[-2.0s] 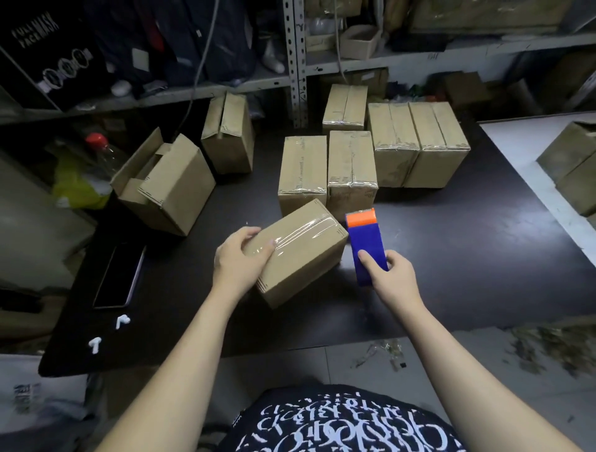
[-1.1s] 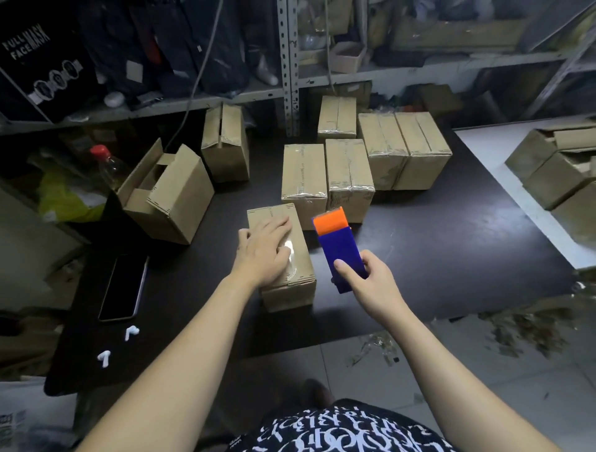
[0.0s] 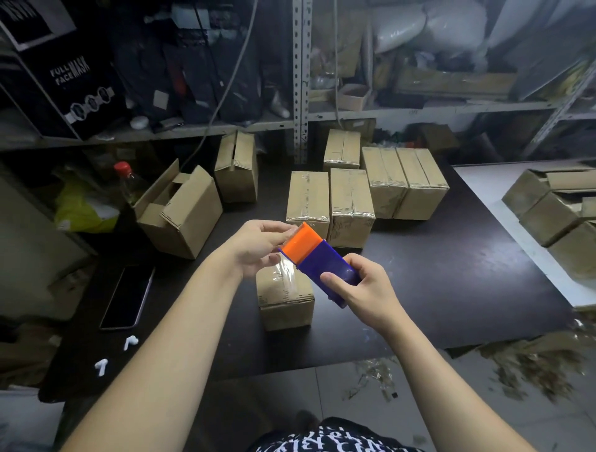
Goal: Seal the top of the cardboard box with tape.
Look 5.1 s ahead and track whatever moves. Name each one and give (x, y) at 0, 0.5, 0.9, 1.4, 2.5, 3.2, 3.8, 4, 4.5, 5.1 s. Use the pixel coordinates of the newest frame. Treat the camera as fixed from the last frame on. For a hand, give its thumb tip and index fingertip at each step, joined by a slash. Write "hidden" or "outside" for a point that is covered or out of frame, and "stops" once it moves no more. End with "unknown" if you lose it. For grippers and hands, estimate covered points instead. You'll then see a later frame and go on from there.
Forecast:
blue and orange tape dispenser: (319, 261) (314, 264) (331, 276) (362, 271) (350, 308) stops
left hand: (297, 231)/(300, 233) (282, 209)/(284, 209) (259, 188)/(262, 188) (308, 241)/(310, 238) (274, 283)/(276, 277) (256, 291)/(256, 289) (251, 297)/(251, 294) (251, 295)/(251, 292) (257, 302)/(258, 299) (252, 310)/(250, 296)
right hand: (321, 277)/(331, 276) (316, 281)/(334, 281) (333, 290)/(346, 292) (358, 262)/(363, 290) (295, 304)/(289, 305) (319, 288)/(317, 295) (312, 282)/(315, 296) (312, 281)/(313, 291) (314, 288)/(314, 298) (316, 295)/(318, 287)

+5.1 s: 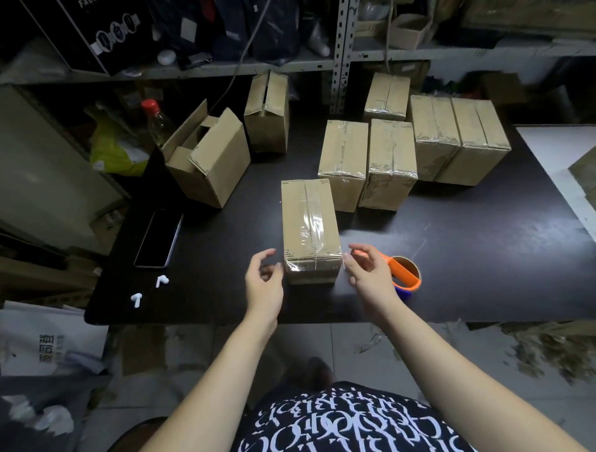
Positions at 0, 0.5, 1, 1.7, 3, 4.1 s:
cardboard box with shiny taped seam: (311, 229) (311, 229) (311, 229) (311, 229) (310, 227) (328, 228)
blue and orange tape dispenser: (393, 270) (393, 270) (393, 270) (393, 270) (393, 270) (388, 256)
left hand: (278, 263)/(276, 250) (288, 265)/(292, 256) (284, 261)/(288, 258) (292, 264)/(283, 258) (270, 205)/(258, 196) (322, 236)/(297, 218)
right hand: (344, 255)/(347, 247) (337, 266)/(335, 260) (339, 266)/(336, 261) (328, 262)/(335, 258) (338, 246)/(355, 229) (379, 267)/(397, 270)

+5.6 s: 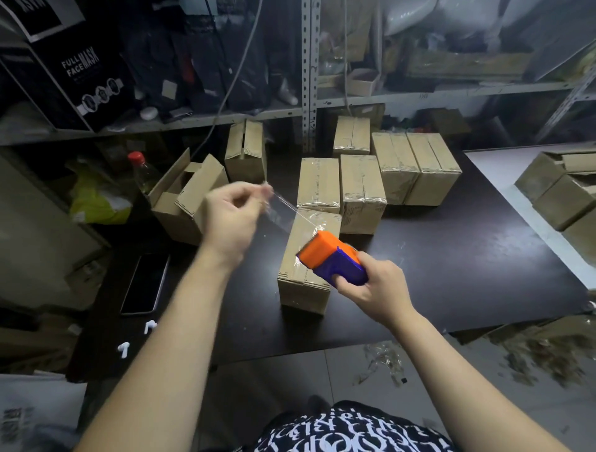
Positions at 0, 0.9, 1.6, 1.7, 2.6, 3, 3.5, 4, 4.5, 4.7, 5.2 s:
blue and orange tape dispenser: (332, 258) (357, 278) (392, 270) (376, 269) (373, 275) stops
left hand: (271, 186)/(273, 195) (286, 202)/(284, 200) (348, 226)/(346, 223) (340, 226)/(340, 226) (288, 257)/(290, 263) (272, 265)/(277, 277) (267, 264)/(267, 271) (274, 264)/(275, 278) (275, 271)/(276, 277) (274, 272)/(263, 272) (272, 284)/(275, 277)
right hand: (336, 277)/(352, 273) (353, 294)/(367, 289) (385, 267)/(397, 291) (369, 278)/(385, 289) (327, 287)/(333, 296) (324, 282)/(327, 292) (323, 275)/(329, 286) (333, 271)/(335, 287) (328, 278)/(330, 293) (328, 281)/(319, 292) (334, 293)/(334, 277)

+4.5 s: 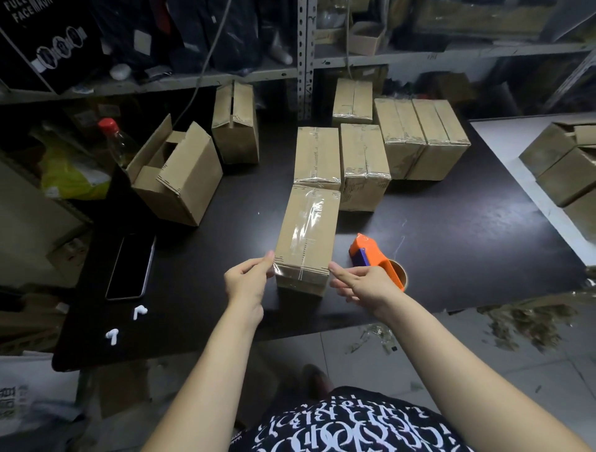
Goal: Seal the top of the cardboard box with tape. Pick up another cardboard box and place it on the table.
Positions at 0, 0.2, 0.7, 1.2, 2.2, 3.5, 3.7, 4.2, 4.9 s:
cardboard box with shiny taped seam: (306, 238) (306, 238) (306, 238) (310, 238) (314, 236) (312, 192) stops
small sealed cardboard box: (318, 160) (318, 160) (318, 160) (318, 160) (318, 160) (301, 128) stops
left hand: (272, 254)/(273, 261) (271, 255)/(259, 255) (269, 268)/(272, 261) (285, 271)/(287, 267) (292, 271)/(286, 272) (298, 232)/(284, 206) (297, 228)/(284, 209) (222, 190)/(216, 178) (146, 172)/(151, 176)
right hand: (329, 262)/(331, 276) (329, 265)/(319, 275) (335, 277)/(336, 261) (335, 277)/(334, 274) (338, 274)/(342, 270) (341, 228)/(339, 199) (341, 226)/(341, 196) (288, 181)/(285, 161) (177, 172)/(198, 166)

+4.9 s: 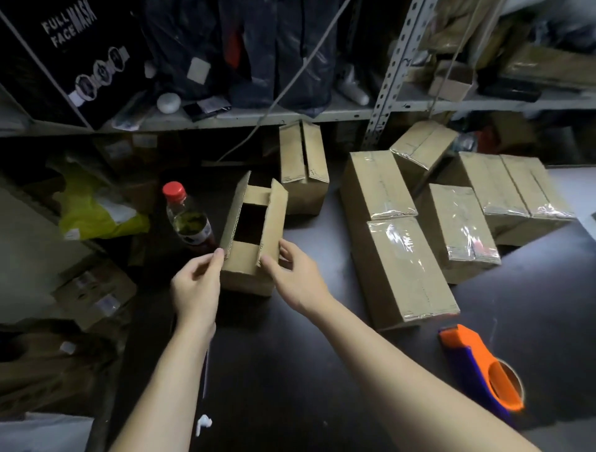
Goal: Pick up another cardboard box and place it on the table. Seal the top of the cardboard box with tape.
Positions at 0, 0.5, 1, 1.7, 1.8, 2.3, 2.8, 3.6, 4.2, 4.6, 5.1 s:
blue and orange tape dispenser: (482, 369) (482, 369) (482, 369) (482, 369) (482, 369) (482, 369) (485, 367) (582, 426) outside (554, 443) (508, 407)
cardboard box with loose flaps: (251, 235) (312, 254) (402, 361) (429, 401) (433, 399) (427, 393) (428, 385) (436, 404) stops
left hand: (218, 249)/(222, 253) (294, 283)/(281, 278) (416, 409)/(374, 386) (397, 386)/(366, 340) (402, 386)/(374, 336) (402, 397)/(378, 352) (400, 385)/(371, 343) outside/(561, 371) (573, 439)/(544, 412) (504, 377)/(519, 377) (460, 377)/(468, 381)
right hand: (261, 255)/(276, 237) (337, 292)/(340, 265) (455, 437)/(447, 355) (479, 433)/(480, 372) (479, 429)/(487, 375) (501, 399)/(480, 368) (476, 388)/(488, 382) outside outside outside outside/(537, 407)

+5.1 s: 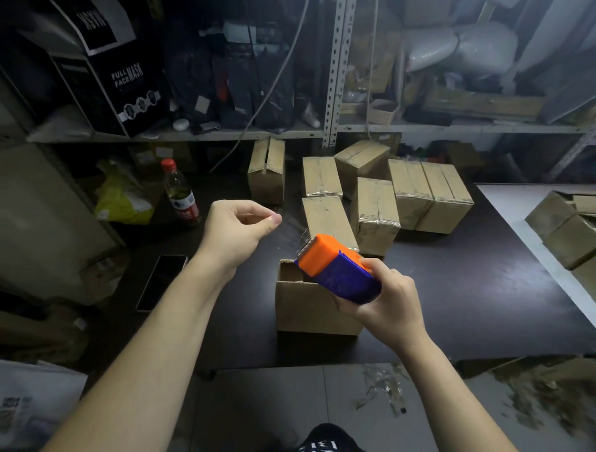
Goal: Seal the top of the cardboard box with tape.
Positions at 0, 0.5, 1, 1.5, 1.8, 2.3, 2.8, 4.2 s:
blue and orange tape dispenser: (338, 269) (329, 256) (334, 254) (322, 258) (320, 260) (313, 265) (312, 263) (362, 265)
cardboard box with loose flaps: (318, 299) (318, 299) (319, 296) (319, 297) (316, 295) (316, 295) (316, 292) (342, 290)
left hand: (278, 215)/(279, 215) (261, 220)/(259, 227) (291, 287)/(277, 256) (292, 286)/(266, 267) (266, 268)/(268, 274) (269, 283)/(271, 288) (269, 285)/(275, 274) (311, 260)/(302, 269)
right hand: (333, 299)/(352, 265) (328, 276)/(350, 248) (332, 276)/(347, 243) (322, 262)/(331, 251) (323, 264)/(328, 255) (318, 267)/(324, 257) (314, 263)/(320, 243) (352, 270)/(370, 266)

